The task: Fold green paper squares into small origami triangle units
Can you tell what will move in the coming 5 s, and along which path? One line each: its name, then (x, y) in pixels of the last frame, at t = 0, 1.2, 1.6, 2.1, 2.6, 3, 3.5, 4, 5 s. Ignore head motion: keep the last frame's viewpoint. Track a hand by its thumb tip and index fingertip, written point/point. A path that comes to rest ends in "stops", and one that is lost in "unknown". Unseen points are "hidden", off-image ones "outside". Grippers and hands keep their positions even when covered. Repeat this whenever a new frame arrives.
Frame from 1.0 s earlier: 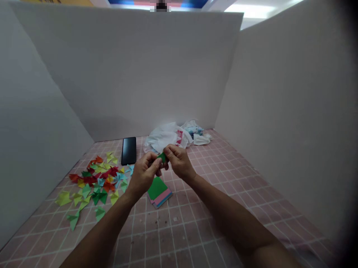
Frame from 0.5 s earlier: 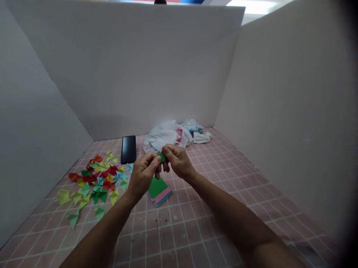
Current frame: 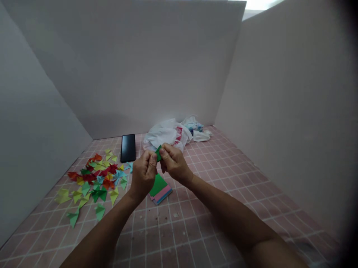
left hand: (155, 154)/(155, 165) (156, 152)/(156, 164) (157, 153)/(157, 152) (158, 155)/(158, 153) (159, 156)/(159, 153) (158, 156)/(161, 155) (157, 156)/(159, 156) (157, 156)/(153, 152) (158, 154)/(155, 155)
right hand: (157, 149)/(162, 160) (155, 149)/(162, 160) (158, 147)/(163, 154) (159, 147)/(164, 154) (160, 147)/(165, 154) (160, 148)/(164, 154) (159, 148)/(165, 155) (157, 152)/(159, 150) (157, 153)/(160, 153)

